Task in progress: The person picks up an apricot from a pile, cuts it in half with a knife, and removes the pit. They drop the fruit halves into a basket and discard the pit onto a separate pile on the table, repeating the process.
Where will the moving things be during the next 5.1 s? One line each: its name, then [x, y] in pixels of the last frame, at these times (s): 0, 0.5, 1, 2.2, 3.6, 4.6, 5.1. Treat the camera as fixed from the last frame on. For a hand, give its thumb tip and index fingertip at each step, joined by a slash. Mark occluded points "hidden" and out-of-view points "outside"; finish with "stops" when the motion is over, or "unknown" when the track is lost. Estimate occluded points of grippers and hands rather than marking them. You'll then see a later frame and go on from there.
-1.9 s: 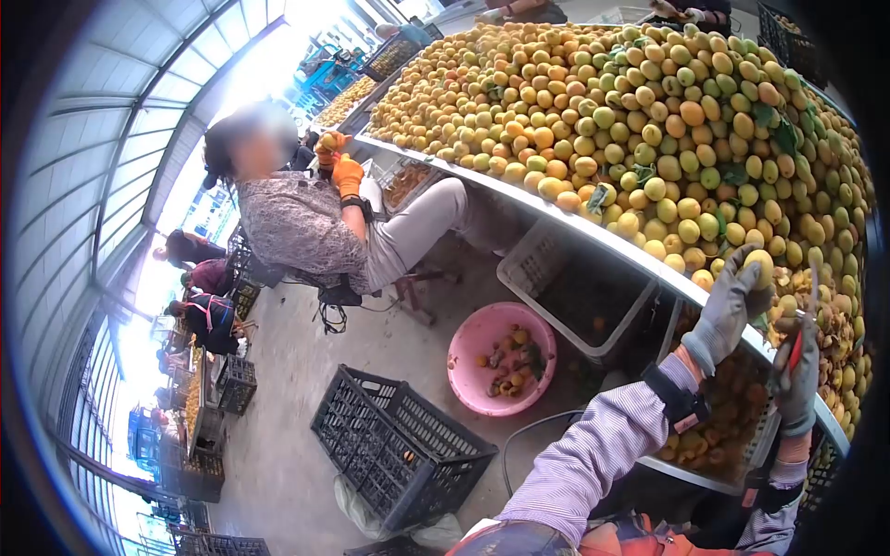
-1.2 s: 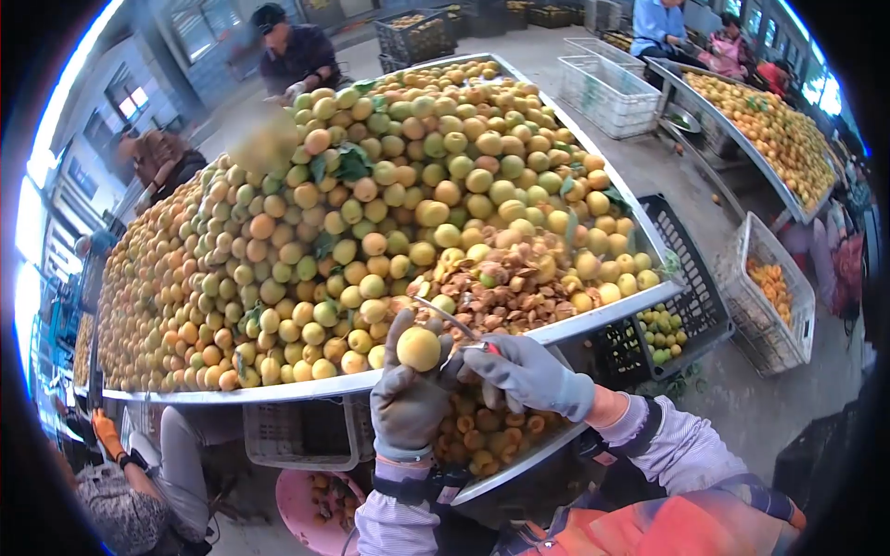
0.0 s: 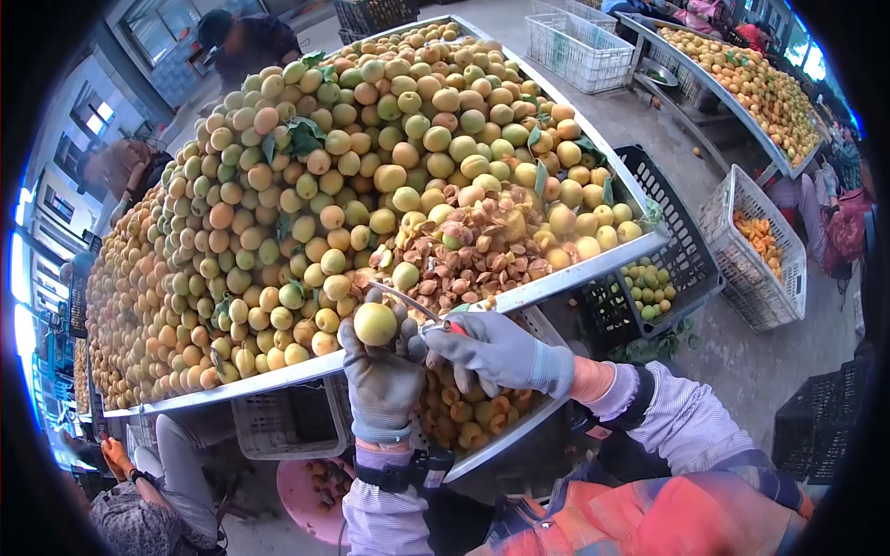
red-handled curved knife: [439, 321] [429, 330] [428, 334] [440, 341] [464, 337] [472, 343] [496, 277]
yellow apricot: [375, 324] [377, 318] [385, 319] [383, 329] [412, 332] [418, 344] [401, 333]
left hand: [339, 326]/[371, 303] [351, 333]/[381, 297] [365, 338]/[375, 294] [370, 349]/[390, 298] [396, 351]/[421, 304] [436, 356]/[416, 318] [426, 351]/[395, 311]
right hand: [432, 333]/[436, 360] [422, 344]/[429, 372] [420, 349]/[427, 376] [428, 365]/[448, 384] [449, 368]/[469, 379] [469, 368]/[488, 364] [480, 304]/[478, 315]

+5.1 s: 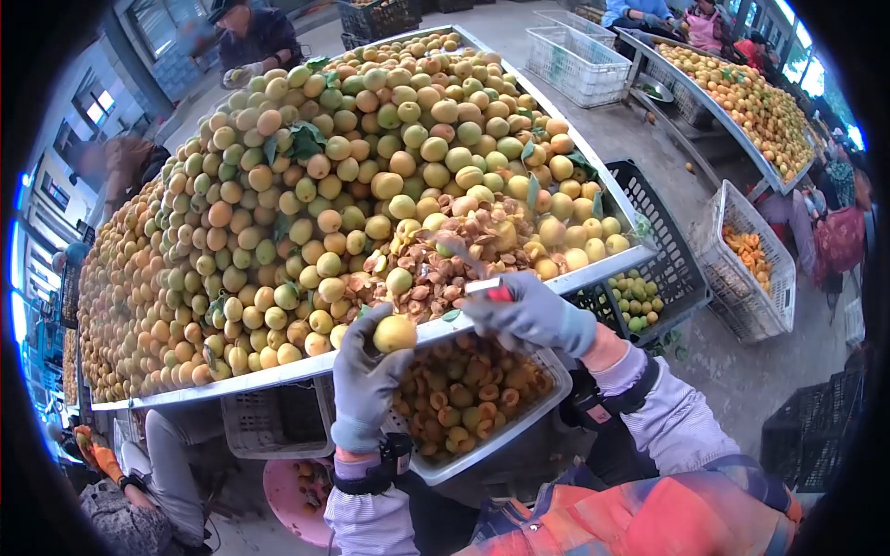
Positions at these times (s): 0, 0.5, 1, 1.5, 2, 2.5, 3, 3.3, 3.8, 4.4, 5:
red-handled curved knife: [487, 284] [459, 282] [443, 298] [461, 289] [522, 245] [488, 267] [504, 253] [499, 253] [572, 206] [558, 194] [506, 224]
yellow apricot: [395, 335] [452, 334] [418, 339] [374, 340] [459, 372] [461, 374] [469, 369] [468, 369] [424, 323] [446, 362] hidden
left hand: [418, 352]/[389, 313] [475, 349]/[433, 311] [416, 338]/[424, 329] [339, 329]/[391, 315] [445, 349]/[471, 355] [440, 344]/[468, 352] [440, 344]/[476, 353] [442, 346]/[476, 365] [418, 311]/[437, 301] [464, 366]/[457, 345] [342, 269]/[323, 247]
right hand: [471, 309]/[469, 319] [439, 293]/[435, 309] [420, 313]/[430, 325] [434, 308]/[437, 325] [495, 256]/[470, 279] [448, 276]/[447, 311] [469, 256]/[461, 292] [473, 253]/[468, 293] [548, 193]/[524, 224] [543, 194]/[514, 222] [495, 230]/[490, 261]

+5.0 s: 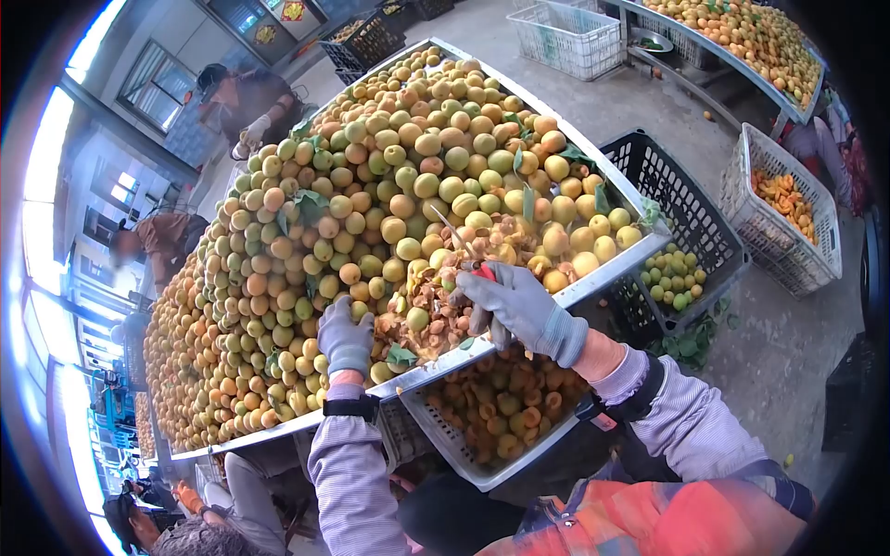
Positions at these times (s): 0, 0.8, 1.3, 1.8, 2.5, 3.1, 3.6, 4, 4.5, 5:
red-handled curved knife: [477, 265] [477, 275] [490, 263] [500, 252] [446, 352] [441, 367] [443, 368] [442, 368] [436, 359] [431, 378]
yellow apricot: hidden hidden hidden [345, 258] [396, 350] [408, 358] [413, 356] [412, 353] [401, 355] [395, 366]
left hand: [367, 315]/[347, 299] [359, 259]/[338, 234] [349, 254]/[346, 239] [347, 269]/[341, 246] [375, 367]/[388, 331] [380, 368]/[404, 338] [396, 361]/[405, 332] [407, 359]/[416, 341] [404, 361]/[403, 344] [392, 362]/[404, 348]
right hand: [462, 278]/[472, 302] [460, 287]/[475, 308] [478, 274]/[489, 297] [488, 264]/[496, 288] [435, 364]/[454, 379] [433, 382]/[462, 394] [435, 377]/[454, 396] [434, 378]/[447, 394] [437, 390]/[440, 379] [432, 394]/[426, 397]

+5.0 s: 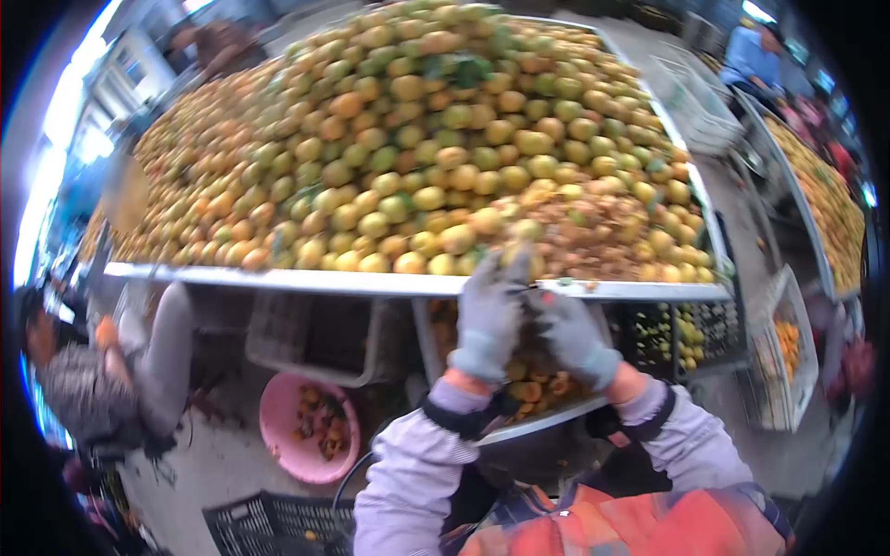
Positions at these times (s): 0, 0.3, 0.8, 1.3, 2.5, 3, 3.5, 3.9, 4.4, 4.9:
red-handled curved knife: [540, 293] [548, 285] [569, 277] [594, 252] [577, 264] [636, 235] [672, 248] [586, 297] [646, 237] [611, 280]
yellow apricot: [512, 261] [530, 259] [546, 260] [572, 275] [500, 278] [520, 282] [576, 327] [569, 324] [560, 321] [561, 325]
left hand: [524, 253]/[524, 249] [531, 254]/[536, 256] [534, 257]/[552, 249] [589, 286]/[567, 244] [538, 299]/[498, 254] [492, 244]/[544, 269] [598, 347]/[587, 304] [569, 352]/[567, 325] [544, 282]/[565, 310] [574, 353]/[576, 318]
right hand: [532, 311]/[516, 312] [543, 292]/[537, 325] [579, 291]/[559, 343] [582, 254]/[567, 264] [562, 267]/[557, 292] [608, 248]/[595, 269] [649, 235]/[630, 277] [557, 304]/[578, 317] [623, 231]/[604, 268] [578, 279]/[578, 303]

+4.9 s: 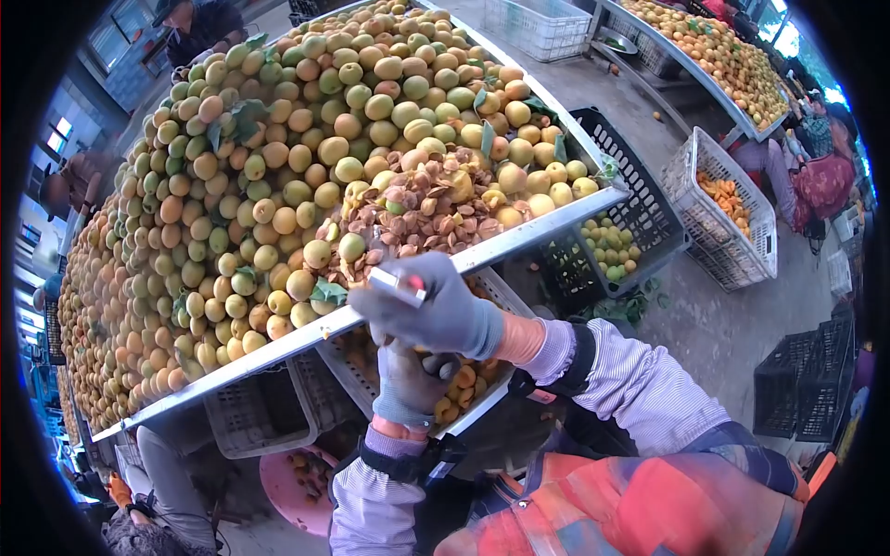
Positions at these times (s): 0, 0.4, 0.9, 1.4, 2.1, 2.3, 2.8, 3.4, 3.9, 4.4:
red-handled curved knife: [403, 285] [439, 210] [445, 210] [392, 220] [402, 224] [444, 179] [444, 177] [425, 207] [418, 220] [411, 224]
yellow apricot: [415, 331] [418, 333] [419, 329] [361, 307] [377, 272] [395, 289] hidden hidden hidden hidden
yellow apricot: hidden hidden hidden hidden hidden hidden hidden [267, 255] [268, 256] [256, 275]
left hand: [448, 348]/[429, 315] [393, 302]/[420, 314] [387, 301]/[423, 315] [329, 280]/[376, 282] [338, 246]/[381, 238] [359, 259]/[418, 267] [280, 289]/[276, 266] [282, 289]/[281, 258] [285, 292]/[281, 258] [262, 285]/[233, 250]
right hand: [354, 309]/[378, 326] [399, 224]/[400, 257] [413, 214]/[411, 255] [365, 235]/[362, 244] [387, 245]/[396, 241] [414, 196]/[420, 201] [419, 192]/[425, 200] [403, 226]/[417, 240] [400, 233]/[416, 253] [392, 241]/[406, 256]

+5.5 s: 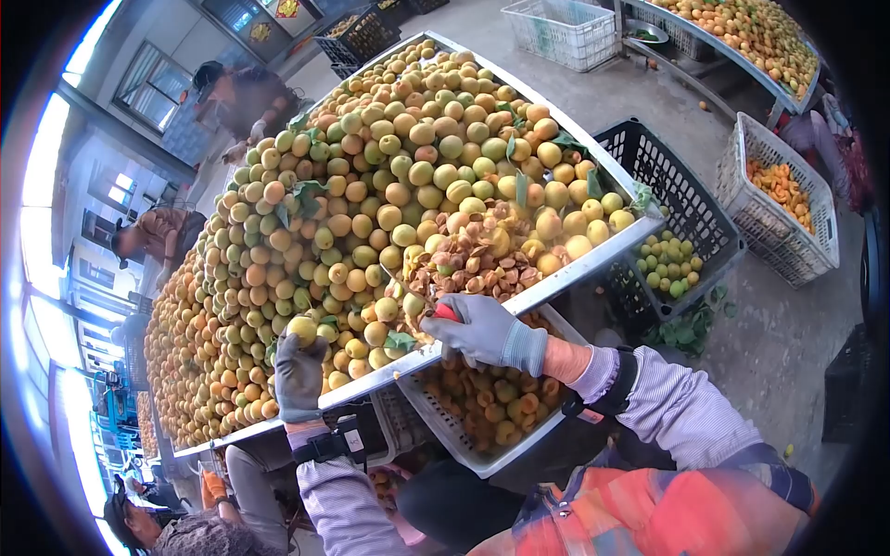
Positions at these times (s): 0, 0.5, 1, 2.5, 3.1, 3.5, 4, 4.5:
red-handled curved knife: [435, 309] [434, 310] [427, 297] [464, 279] [464, 279] [473, 273] [475, 259] [467, 278]
yellow apricot: [302, 331] [306, 340] [409, 326] [439, 279] [437, 283] [450, 280] [455, 280] [445, 297]
small green leaf sprig: [328, 321] [328, 321] [328, 321] [329, 309] [356, 293] [318, 272] [297, 186] [250, 218]
cluster of green leaves: [303, 199] [303, 199] [303, 199] [303, 199] [303, 199] [303, 199] [310, 189] [277, 221]
left hand: [304, 338]/[303, 323] [290, 345]/[300, 336] [401, 329]/[399, 310] [316, 315]/[314, 313] [364, 306]/[349, 309] [328, 276]/[327, 271] [308, 211]/[304, 180] [259, 231]/[258, 223]
right hand: [426, 324]/[441, 334] [424, 329]/[434, 334] [413, 335]/[424, 316] [453, 259]/[433, 274] [451, 263]/[433, 279] [463, 260]/[445, 279] [467, 262]/[459, 295] [455, 278]/[450, 312]

